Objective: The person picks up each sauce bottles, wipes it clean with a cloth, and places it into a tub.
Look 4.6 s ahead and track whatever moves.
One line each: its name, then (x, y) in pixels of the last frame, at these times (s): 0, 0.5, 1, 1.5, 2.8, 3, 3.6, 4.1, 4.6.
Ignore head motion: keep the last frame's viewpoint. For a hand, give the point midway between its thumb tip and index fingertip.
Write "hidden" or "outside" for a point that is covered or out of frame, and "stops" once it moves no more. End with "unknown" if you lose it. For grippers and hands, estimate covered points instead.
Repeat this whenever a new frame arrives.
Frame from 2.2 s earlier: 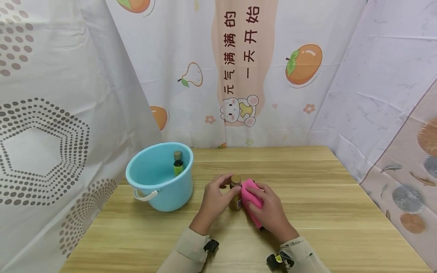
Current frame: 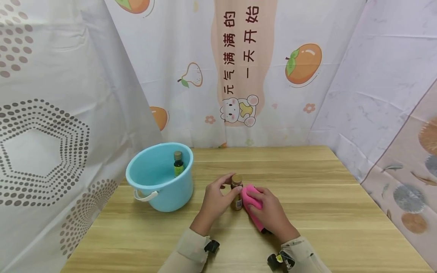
pink cloth: (253, 206) (254, 203) (255, 196) (255, 197) (254, 205) (253, 203) stops
right hand: (247, 201) (248, 196) (250, 190) (249, 192) (248, 199) (248, 198) stops

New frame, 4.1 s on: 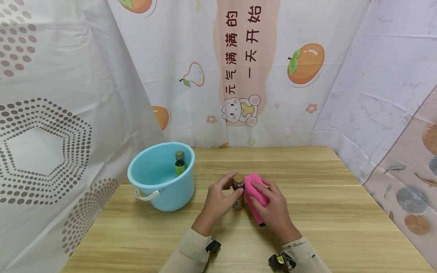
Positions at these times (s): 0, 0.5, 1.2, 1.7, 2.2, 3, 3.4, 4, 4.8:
pink cloth: (256, 197) (255, 200) (254, 205) (254, 205) (255, 201) (256, 196) (255, 198) (254, 203) (254, 206)
right hand: (251, 192) (249, 195) (248, 199) (249, 199) (249, 194) (251, 190) (250, 192) (249, 197) (248, 200)

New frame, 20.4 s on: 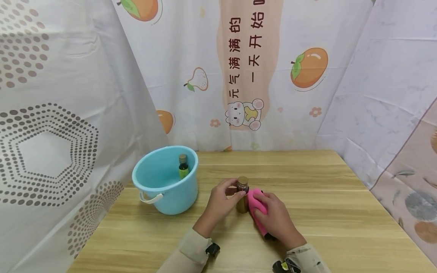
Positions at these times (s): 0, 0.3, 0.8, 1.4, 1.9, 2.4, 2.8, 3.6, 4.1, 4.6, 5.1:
pink cloth: (258, 212) (259, 208) (259, 204) (260, 199) (260, 201) (258, 207) (258, 211) (259, 205) (260, 201) (260, 201) (259, 206)
right hand: (254, 203) (253, 201) (254, 198) (255, 194) (255, 195) (253, 200) (253, 204) (254, 200) (256, 195) (255, 196) (253, 200)

